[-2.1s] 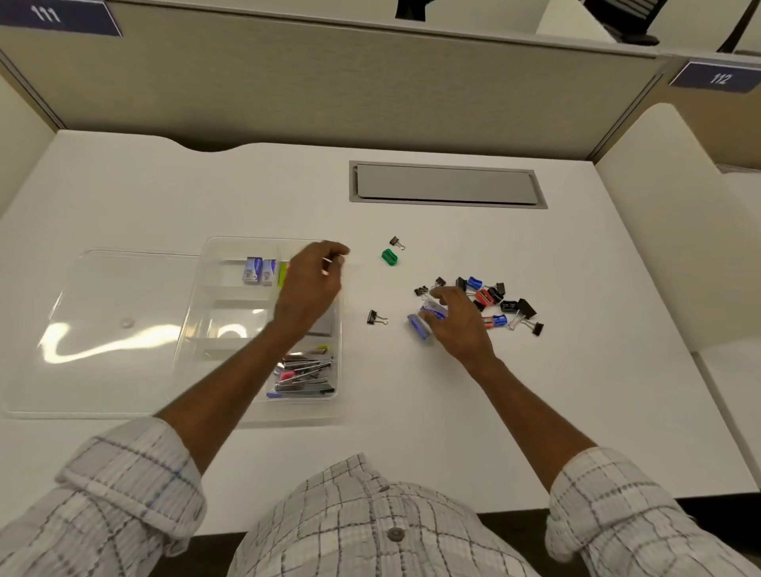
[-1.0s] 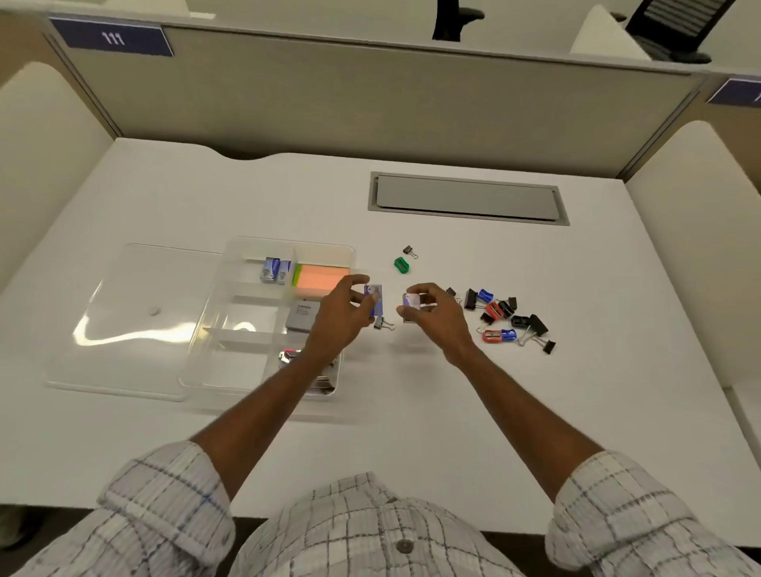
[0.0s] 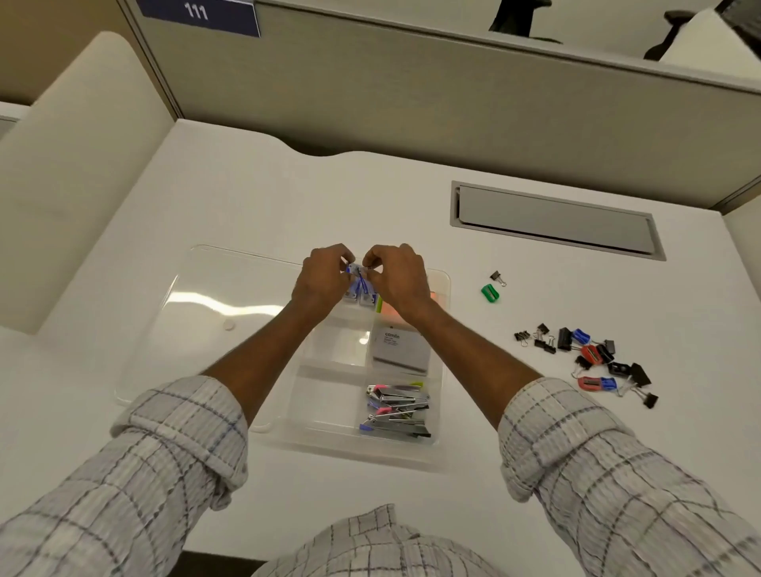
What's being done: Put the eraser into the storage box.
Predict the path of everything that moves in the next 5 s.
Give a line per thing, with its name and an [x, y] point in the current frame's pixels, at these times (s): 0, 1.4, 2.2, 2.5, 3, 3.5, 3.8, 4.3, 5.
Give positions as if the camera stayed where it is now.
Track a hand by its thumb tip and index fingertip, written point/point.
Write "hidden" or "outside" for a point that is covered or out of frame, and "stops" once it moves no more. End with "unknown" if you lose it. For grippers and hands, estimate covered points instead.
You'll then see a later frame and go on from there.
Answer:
green pencil sharpener: hidden [555, 399] [540, 405] [536, 406] [512, 396] [509, 398] [508, 400] [437, 374] [326, 336]
red pencil sharpener: [589, 383] [589, 383] [589, 383] [589, 383] [583, 382] [538, 412] [534, 406] [464, 366] [358, 343]
blue pencil sharpener: [608, 384] [608, 384] [608, 384] [608, 384] [581, 404] [556, 423] [567, 418] [474, 375] [339, 329]
left hand: [352, 278]/[350, 263] [373, 283]/[381, 279] [532, 417]/[533, 395] [565, 435]/[559, 402] [535, 421]/[541, 400] [546, 425]/[547, 407] [557, 417]/[540, 409] [483, 382]/[471, 370] [326, 307]/[336, 308]
right hand: [368, 271]/[366, 269] [547, 390]/[546, 377] [551, 418]/[555, 397] [569, 407]/[570, 404] [602, 400]/[594, 380] [561, 435]/[559, 407] [569, 426]/[569, 416] [489, 369]/[475, 370] [365, 352]/[349, 314]

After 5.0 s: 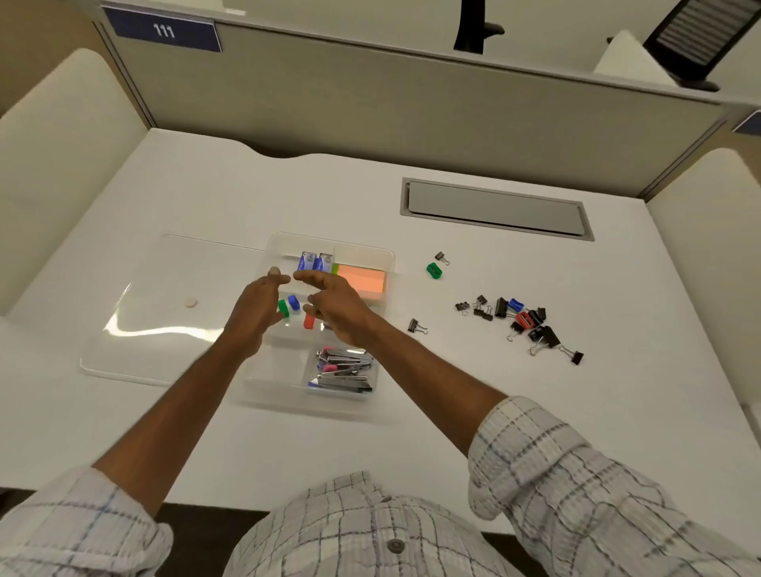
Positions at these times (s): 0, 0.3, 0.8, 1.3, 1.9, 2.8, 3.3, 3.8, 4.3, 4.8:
blue pencil sharpener: [515, 306] [515, 306] [515, 306] [515, 306] [521, 311] [447, 289] [304, 293] [301, 302] hidden hidden
red and black pencil sharpeners: [526, 320] [526, 320] [526, 320] [517, 316] [531, 325] [472, 304] [356, 298] [304, 321] stops
green pencil sharpener: [434, 270] [434, 270] [434, 270] [434, 270] [434, 270] [434, 270] [434, 270] [434, 270] [432, 270] [429, 286]
left hand: [275, 272]/[287, 277] [311, 260]/[317, 264] [455, 296]/[454, 289] [501, 303]/[508, 291] [509, 308]/[523, 307] [455, 293]/[452, 280] [309, 300]/[303, 286] [294, 291]/[299, 285] [306, 298]/[306, 297] [296, 307]/[296, 306]
right hand: [311, 311]/[297, 280] [356, 308]/[344, 291] [519, 318]/[510, 309] [524, 323]/[521, 316] [535, 324]/[536, 319] [477, 283]/[470, 293] [349, 292]/[343, 284] [339, 282]/[325, 273] [434, 273]/[427, 262] [436, 288]/[428, 282]

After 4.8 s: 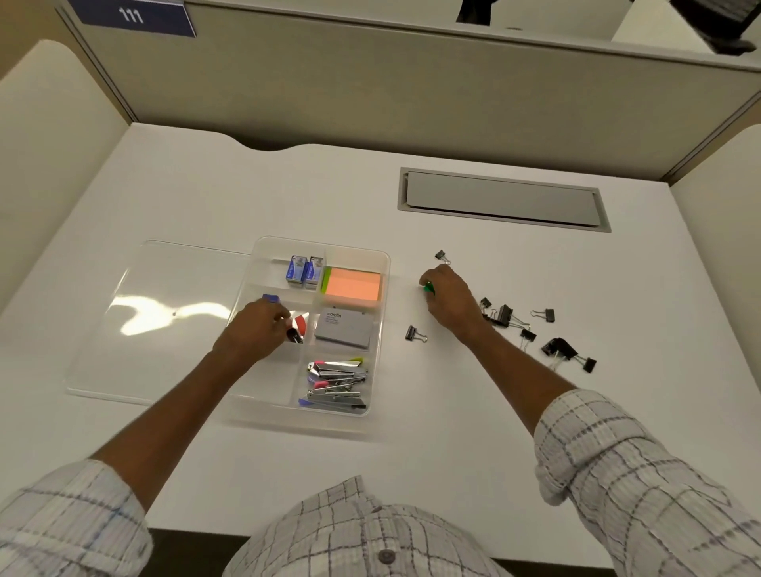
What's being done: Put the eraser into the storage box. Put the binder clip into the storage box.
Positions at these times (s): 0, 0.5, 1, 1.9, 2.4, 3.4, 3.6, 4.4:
green pencil sharpener: [428, 287] [330, 304] [314, 306] [286, 310] stops
black pencil sharpener: [551, 347] [551, 347] [551, 347] [549, 355] [544, 352] [329, 296] [310, 303] [300, 314]
medium black binder clip: [413, 334] [413, 334] [413, 334] [413, 334] [413, 334] [410, 382] [396, 414] [384, 424]
left hand: [284, 318]/[285, 316] [278, 312]/[284, 305] [288, 317]/[296, 308] [447, 346]/[456, 340] [464, 366]/[473, 362] [442, 433]/[423, 385] [421, 468]/[413, 418] [398, 465]/[396, 429]
right hand: [435, 292]/[426, 285] [321, 314]/[318, 296] [354, 327]/[341, 313] [554, 371]/[551, 360] [534, 373]/[554, 346] [334, 309]/[325, 290] [318, 313]/[306, 299] [453, 321]/[444, 312]

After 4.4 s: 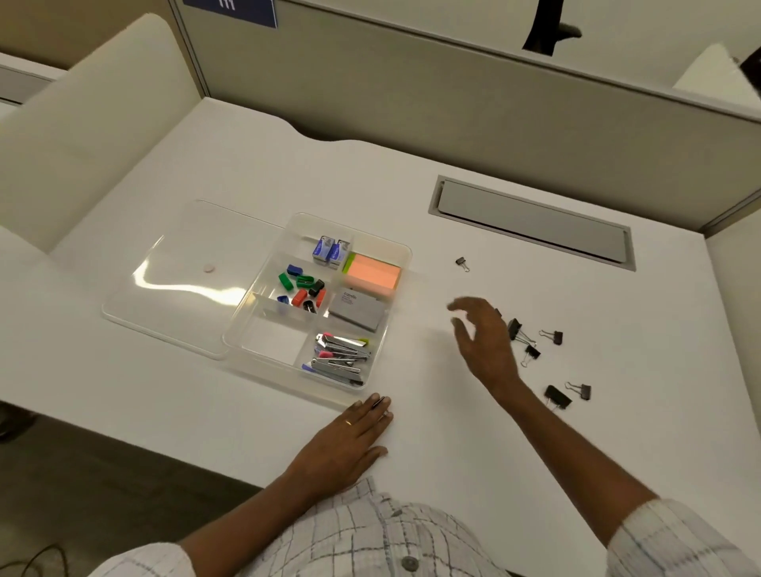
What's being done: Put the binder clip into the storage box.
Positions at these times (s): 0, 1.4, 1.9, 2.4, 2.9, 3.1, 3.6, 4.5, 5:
large black binder clip: [556, 397] [504, 423] [486, 406] [448, 370] [353, 344] [312, 329] [291, 324] stops
medium black binder clip: [377, 403] hidden [456, 407] hidden hidden hidden hidden [253, 327] [253, 327]
medium black binder clip: [584, 391] [584, 391] [569, 402] [471, 385] [368, 361] [324, 345] [284, 355] stops
left hand: [382, 444]/[387, 412] [484, 388]/[499, 417] [471, 389]/[485, 399] [443, 373]/[441, 365] [330, 329]/[347, 334] [273, 307]/[301, 318] [246, 283]/[281, 298] [469, 332]/[470, 311] [480, 334]/[486, 314]
right hand: [461, 320]/[453, 308] [510, 408]/[516, 397] [575, 411]/[566, 401] [476, 382]/[468, 387] [378, 329]/[355, 341] [332, 307]/[314, 322] [299, 291]/[289, 303] [507, 346]/[517, 320] [504, 332]/[503, 327]

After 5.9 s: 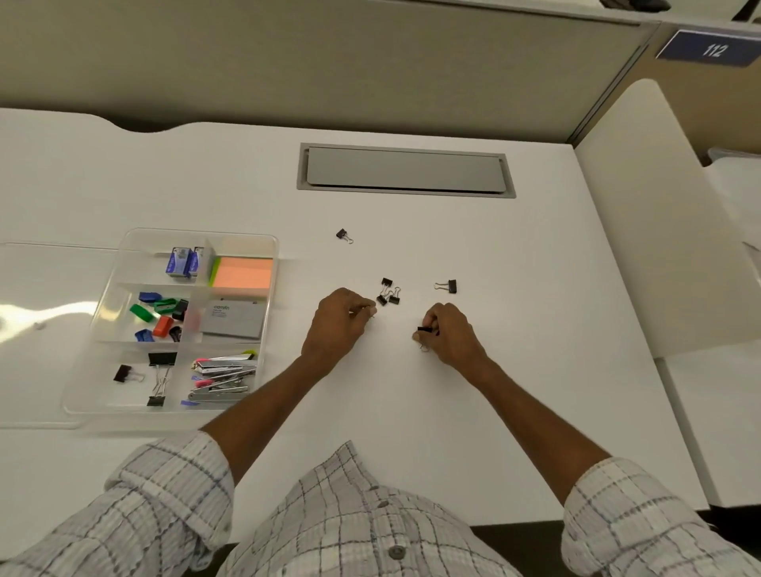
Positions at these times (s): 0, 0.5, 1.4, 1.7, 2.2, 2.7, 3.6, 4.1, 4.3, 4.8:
medium black binder clip: [422, 327] [389, 351] [181, 353] [133, 362] [139, 360] stops
medium black binder clip: [424, 332] [390, 367] [143, 370] hidden hidden hidden hidden hidden hidden hidden
medium black binder clip: [451, 287] [451, 287] [451, 287] [451, 287] [451, 287] [451, 287] [407, 296] [378, 323] [381, 327] [364, 336]
small black binder clip: [357, 309] [317, 327] [99, 362] hidden hidden hidden hidden hidden hidden hidden
small black binder clip: [382, 300] [382, 300] [382, 300] [382, 300] [382, 300] [382, 300] [360, 318] [347, 329] [345, 331] [351, 347]
small black binder clip: [394, 300] [394, 300] [394, 300] [394, 300] [394, 300] [394, 300] [394, 300] [382, 315] [377, 322] [364, 338]
left hand: [371, 309]/[374, 310] [335, 320]/[340, 318] [110, 347]/[120, 348] [95, 349]/[117, 351] [149, 329]/[157, 320] [332, 321]/[333, 305] [361, 326]/[365, 323] [348, 335]/[356, 320] [347, 339]/[355, 325] [351, 351]/[363, 331]
right hand: [419, 337]/[429, 331] [357, 336]/[364, 330] [135, 355]/[138, 350] [141, 364]/[136, 348] [236, 331]/[240, 324] [436, 303]/[438, 278] [406, 301]/[401, 299] [396, 323]/[388, 323] [402, 330]/[391, 328] [364, 336]/[368, 332]

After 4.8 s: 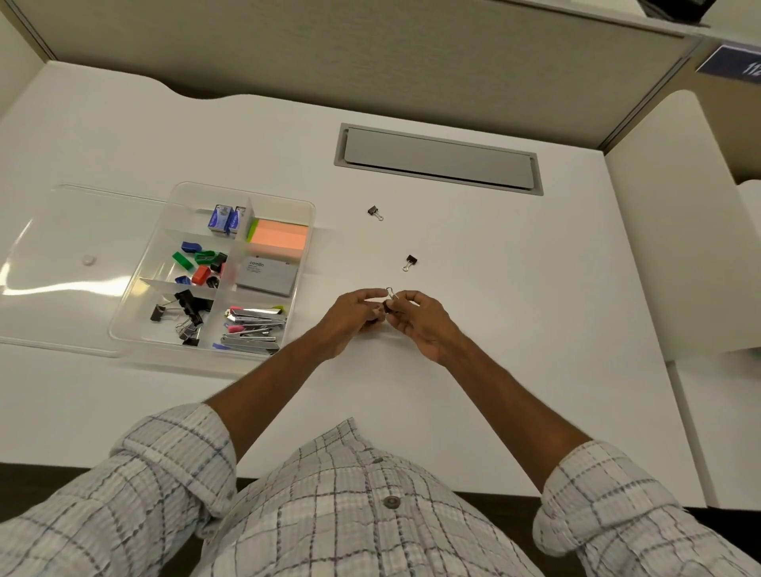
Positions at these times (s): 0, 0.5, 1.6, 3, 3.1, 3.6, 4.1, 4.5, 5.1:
medium black binder clip: [389, 303] [346, 308] hidden hidden hidden hidden hidden hidden hidden
small black binder clip: [373, 315] [329, 320] hidden hidden hidden hidden hidden hidden hidden
small black binder clip: [388, 307] [353, 305] hidden hidden hidden hidden hidden hidden hidden
small black binder clip: [411, 261] [411, 261] [411, 261] [416, 284] [416, 289] [416, 303] [387, 289] [321, 292] [195, 292]
small black binder clip: [375, 212] [375, 212] [375, 212] [375, 212] [377, 221] [381, 232] [364, 278] [298, 295] [190, 294]
left hand: [375, 316]/[388, 300] [345, 297]/[354, 304] [150, 277]/[168, 275] [373, 226]/[371, 208] [371, 225]/[377, 206] [368, 230]/[374, 231] [360, 270]/[366, 268] [293, 288]/[300, 280] [164, 294]/[179, 280]
right hand: [390, 303]/[393, 300] [358, 303]/[352, 301] [172, 288]/[182, 295] [418, 291]/[409, 285] [419, 298]/[406, 290] [416, 309]/[412, 298] [387, 289]/[389, 277] [325, 282]/[314, 281] [198, 279]/[177, 274]

